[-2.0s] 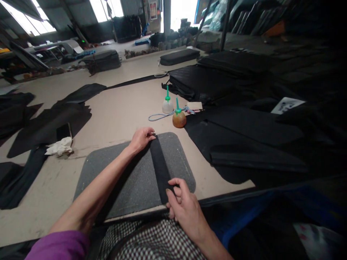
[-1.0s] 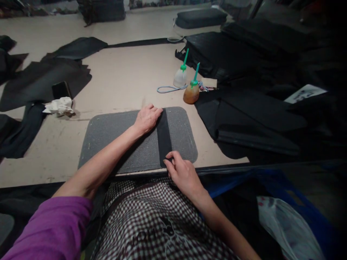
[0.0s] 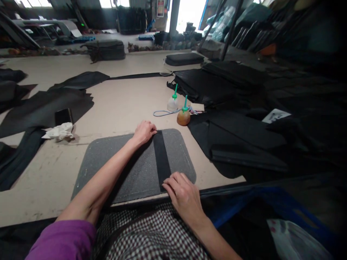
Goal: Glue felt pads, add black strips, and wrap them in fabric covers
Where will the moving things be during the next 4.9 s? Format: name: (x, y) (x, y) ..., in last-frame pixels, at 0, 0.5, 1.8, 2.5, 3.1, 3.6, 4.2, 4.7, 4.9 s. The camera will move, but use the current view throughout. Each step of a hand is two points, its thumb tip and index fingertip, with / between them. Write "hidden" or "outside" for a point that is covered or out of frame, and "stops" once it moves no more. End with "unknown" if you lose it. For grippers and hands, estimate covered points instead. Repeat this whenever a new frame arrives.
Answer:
black fabric strip: (21, 157) (21, 157) (14, 154) outside (118, 223) outside (105, 209) (105, 181) (108, 170)
left hand: (156, 132)/(156, 132) (155, 131)/(156, 132) (8, 160)/(11, 155) outside outside (98, 201)/(117, 206) (102, 183)/(107, 200) (104, 145)/(104, 150) (113, 135)/(113, 138)
right hand: (166, 183)/(165, 185) (166, 184)/(165, 186) (142, 194)/(139, 182) (105, 199)/(108, 188) (120, 189)/(114, 186) (98, 243)/(87, 232) (107, 221)/(103, 192) (117, 195)/(116, 173) (113, 184)/(114, 176)

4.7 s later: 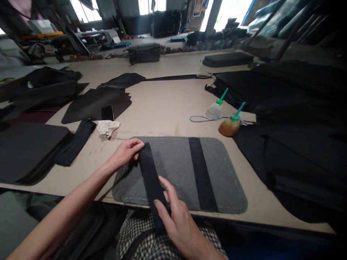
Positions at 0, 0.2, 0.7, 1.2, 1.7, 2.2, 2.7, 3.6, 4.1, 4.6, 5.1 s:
black fabric strip: (153, 184) (152, 172) (149, 170) (147, 169) (145, 168) (148, 170) (149, 168) (149, 168) (149, 168) (149, 168) hidden
black printed fabric cover: (298, 173) (298, 173) (298, 173) (298, 173) (298, 173) (298, 173) (298, 173) outside hidden hidden (180, 162)
left hand: (146, 145)/(144, 149) (151, 136)/(150, 138) (153, 137)/(151, 138) (150, 138)/(152, 138) (151, 143)/(151, 140) (151, 141)/(149, 138) (154, 137)/(152, 135) (220, 165)/(218, 153) (293, 205)/(272, 191) unknown
right hand: (160, 201)/(158, 177) (156, 188)/(155, 179) (149, 186)/(150, 183) (144, 192)/(146, 188) (143, 197)/(144, 194) (149, 218)/(153, 213) (308, 200)/(309, 176) outside unknown

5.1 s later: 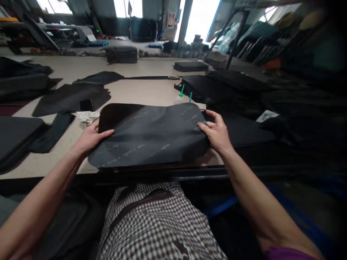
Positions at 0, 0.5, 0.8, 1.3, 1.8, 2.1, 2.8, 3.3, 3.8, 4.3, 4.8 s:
black printed fabric cover: (152, 136) (150, 144) (150, 144) (149, 144) (149, 144) (149, 144) (155, 147) (154, 146) (155, 149) (154, 150) (146, 152)
left hand: (116, 131)/(110, 123) (116, 141)/(108, 127) (116, 141)/(113, 130) (115, 143)/(112, 131) (114, 144)/(113, 133) (114, 144)/(112, 134) (112, 145)/(112, 136) (112, 145)/(111, 136) (132, 147)/(130, 134) (131, 145)/(128, 133) (127, 146)/(126, 133)
right hand: (199, 124)/(205, 112) (186, 138)/(184, 134) (185, 140)/(183, 137) (184, 141)/(183, 137) (183, 141)/(181, 138) (182, 142)/(180, 139) (181, 143)/(180, 140) (181, 142)/(180, 139) (182, 142)/(181, 139) (183, 142)/(182, 139) (187, 137)/(185, 134)

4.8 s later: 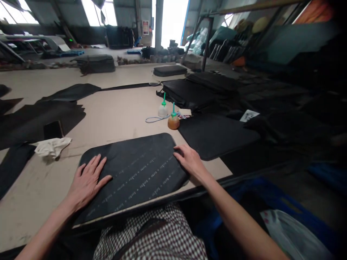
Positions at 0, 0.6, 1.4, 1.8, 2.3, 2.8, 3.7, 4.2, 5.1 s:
left hand: (108, 175)/(106, 159) (108, 175)/(106, 159) (108, 175)/(106, 159) (108, 176)/(106, 159) (109, 175)/(107, 159) (109, 176)/(108, 159) (109, 176)/(106, 159) (108, 176)/(106, 159) (76, 167)/(80, 160)
right hand: (176, 153)/(174, 150) (182, 170)/(179, 155) (182, 163)/(181, 156) (177, 149)/(177, 143) (172, 142)/(170, 139) (163, 135)/(163, 135) (164, 133)/(163, 133) (178, 160)/(177, 152) (180, 157)/(178, 154)

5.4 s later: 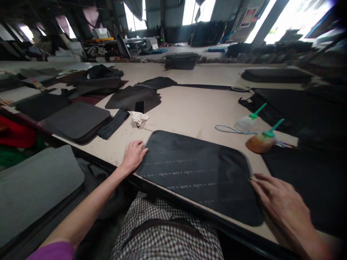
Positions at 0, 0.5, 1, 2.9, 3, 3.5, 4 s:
right hand: (253, 185)/(250, 183) (253, 186)/(249, 183) (254, 186)/(250, 182) (204, 176)/(211, 163) (205, 175)/(212, 162) (217, 157)/(224, 148) (211, 161)/(222, 149)

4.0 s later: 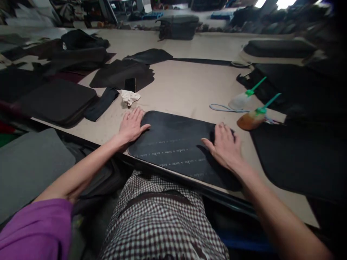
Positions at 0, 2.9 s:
black printed fabric cover: (183, 146) (187, 114)
left hand: (151, 125)/(144, 111) (151, 98)/(145, 101)
right hand: (202, 138)/(214, 126) (232, 108)/(230, 115)

